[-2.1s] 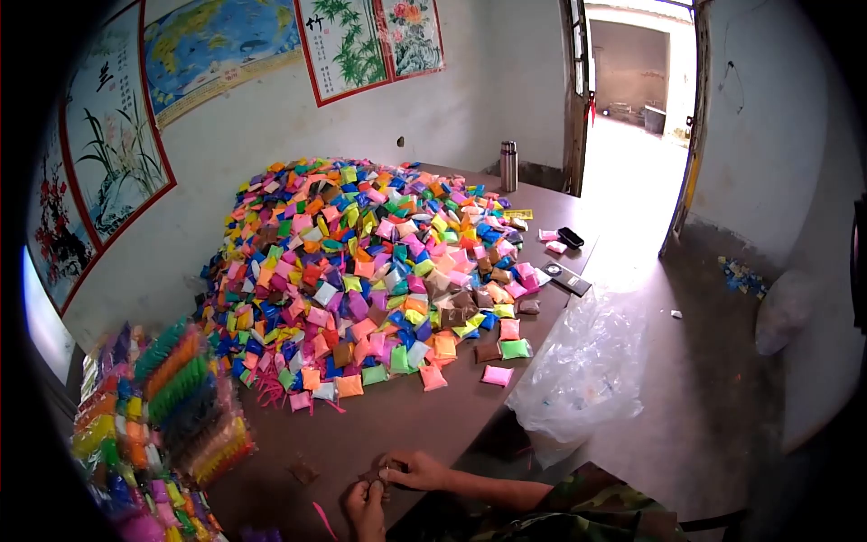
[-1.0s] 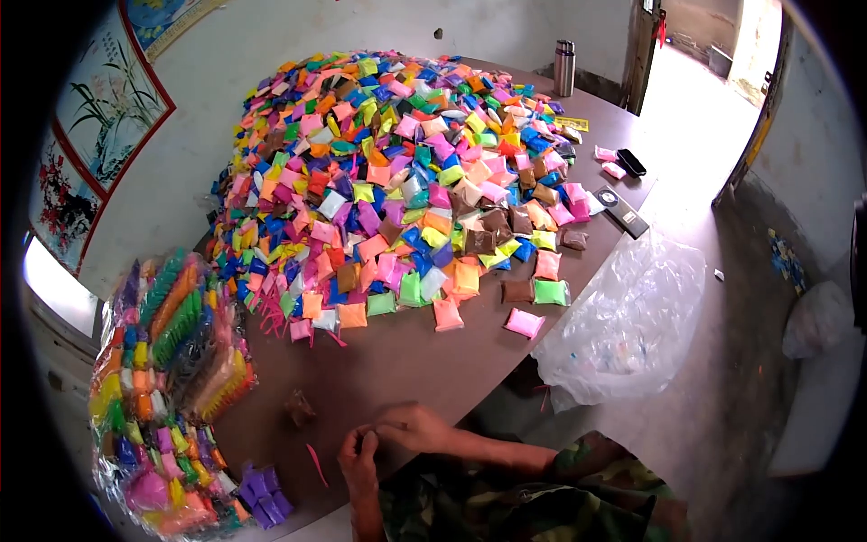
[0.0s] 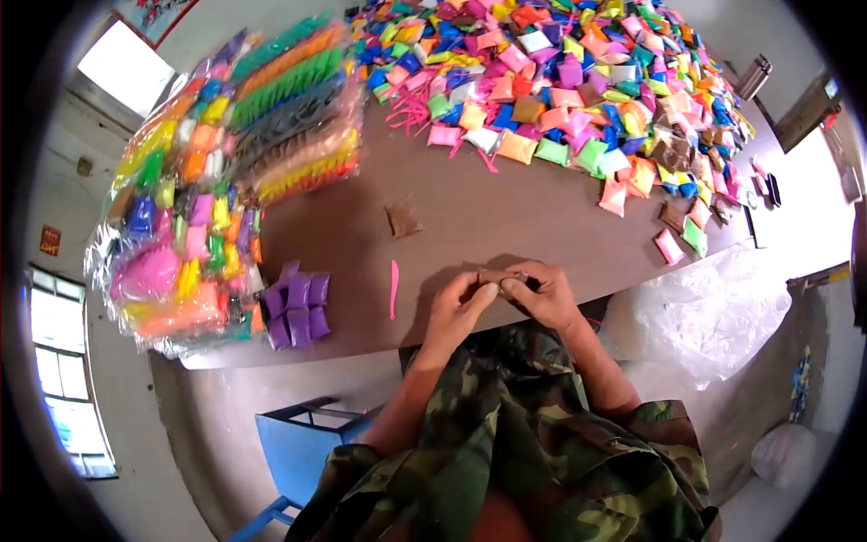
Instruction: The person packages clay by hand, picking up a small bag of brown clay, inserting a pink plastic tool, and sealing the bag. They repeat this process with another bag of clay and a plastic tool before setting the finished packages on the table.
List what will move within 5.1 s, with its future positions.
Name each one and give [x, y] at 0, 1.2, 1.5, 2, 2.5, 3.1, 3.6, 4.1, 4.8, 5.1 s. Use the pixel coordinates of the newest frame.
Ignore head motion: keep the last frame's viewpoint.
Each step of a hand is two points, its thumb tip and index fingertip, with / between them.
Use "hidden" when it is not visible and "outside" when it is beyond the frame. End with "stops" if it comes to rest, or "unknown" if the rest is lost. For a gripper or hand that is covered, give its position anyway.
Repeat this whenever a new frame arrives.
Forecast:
left hand: [491, 286]/[492, 279] [486, 281]/[488, 281] [486, 281]/[488, 282] [484, 289]/[485, 287] [484, 281]/[487, 278] [484, 288]/[486, 288] [487, 288]/[486, 290] [491, 293]/[492, 281] [496, 315]/[497, 294] [483, 290]/[478, 273]

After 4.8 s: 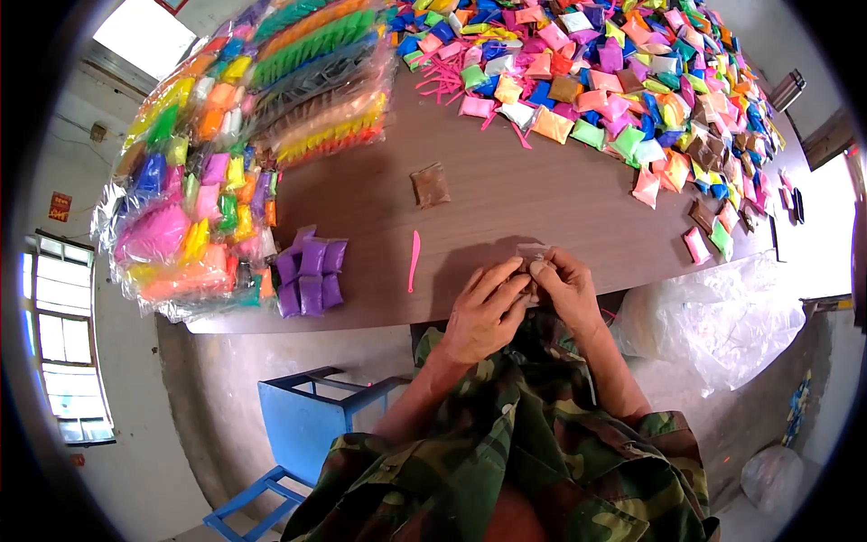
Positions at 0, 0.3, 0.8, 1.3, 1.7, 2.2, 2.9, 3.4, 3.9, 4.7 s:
small bag of brown clay: [531, 266] [516, 256] [514, 256] [514, 259] [512, 263] [509, 271] [510, 254] stops
left hand: [523, 297]/[526, 275] [510, 269]/[506, 251] [507, 266]/[503, 258] stops
right hand: [533, 265]/[527, 266] [523, 263]/[514, 255] [521, 260]/[512, 251] [520, 261]/[513, 250] [518, 261]/[510, 253] [518, 263]/[510, 255] [515, 263]/[511, 247] [516, 262]/[514, 241] [516, 262]/[512, 248] [516, 262]/[511, 251]

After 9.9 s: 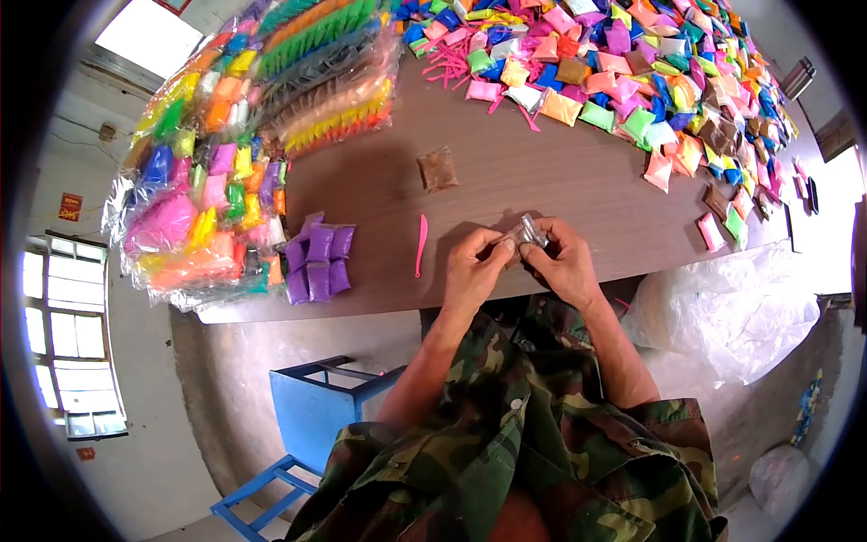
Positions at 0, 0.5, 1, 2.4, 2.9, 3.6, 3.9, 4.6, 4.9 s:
small bag of brown clay: [523, 236] [522, 238] [529, 241] [525, 235] [526, 235] [544, 242] stops
pink plastic clay knife: [421, 245] [421, 245] [421, 245] [424, 238] [424, 239] [430, 250] [430, 251] [532, 245] [525, 218]
left hand: [509, 242]/[506, 242] [514, 244]/[509, 246] [425, 254]/[416, 247] [430, 257]/[421, 246] [428, 258]/[421, 247] [421, 259]/[418, 257] [426, 259]/[424, 252] [527, 244]/[526, 238] [523, 216]/[520, 213]
right hand: [524, 245]/[525, 232] [526, 247]/[520, 232] [546, 239]/[551, 205] [537, 265]/[530, 236] [532, 277]/[527, 241] [558, 268]/[548, 253] [555, 266]/[550, 251] [559, 267]/[550, 251] [562, 266]/[553, 249]

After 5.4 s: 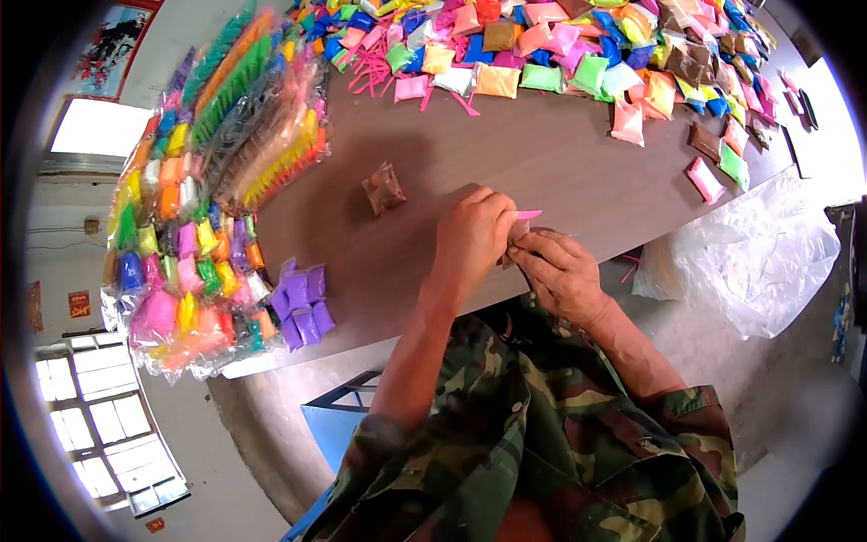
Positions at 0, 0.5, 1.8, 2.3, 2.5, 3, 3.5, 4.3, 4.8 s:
small bag of brown clay: [516, 238] [513, 235] [505, 240] [503, 243] [502, 243] [498, 243] stops
pink plastic clay knife: [520, 215] [511, 239] [481, 229] [469, 240] [492, 255] [495, 252] [475, 250] [473, 225] [461, 237]
left hand: [511, 212]/[508, 210] [501, 238]/[498, 236] [474, 234]/[471, 236] [464, 247]/[460, 247] [483, 259]/[479, 258] [487, 260]/[482, 261] [471, 261]/[466, 261] [463, 225]/[462, 225] [457, 242]/[452, 239]
right hand: [530, 265]/[516, 252] [528, 265]/[514, 254] [517, 261]/[517, 242] [509, 264]/[513, 238] [511, 264]/[515, 239] [518, 257]/[516, 241] [509, 261]/[515, 244] stops

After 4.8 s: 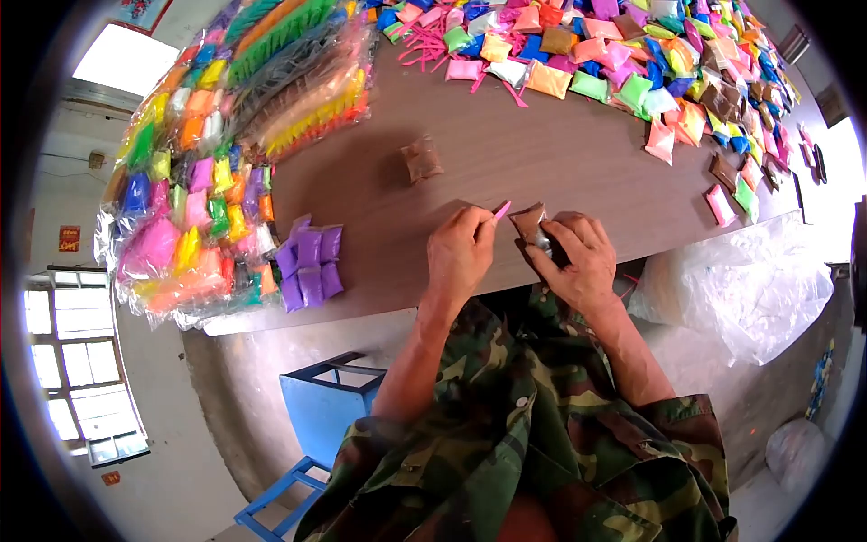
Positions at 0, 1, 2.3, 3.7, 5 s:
small bag of brown clay: [531, 228] [527, 232] [535, 239] [522, 252] [467, 167]
pink plastic clay knife: [497, 215] [519, 265] [541, 271] [435, 243] [429, 244]
left hand: [493, 219]/[488, 216] [499, 277]/[510, 265] [516, 286]/[528, 277] [431, 254]/[426, 251] [426, 255]/[422, 252]
right hand: [538, 247]/[547, 223] [551, 234]/[542, 218] [546, 232]/[549, 215] [528, 281]/[530, 233] [473, 198]/[476, 161]

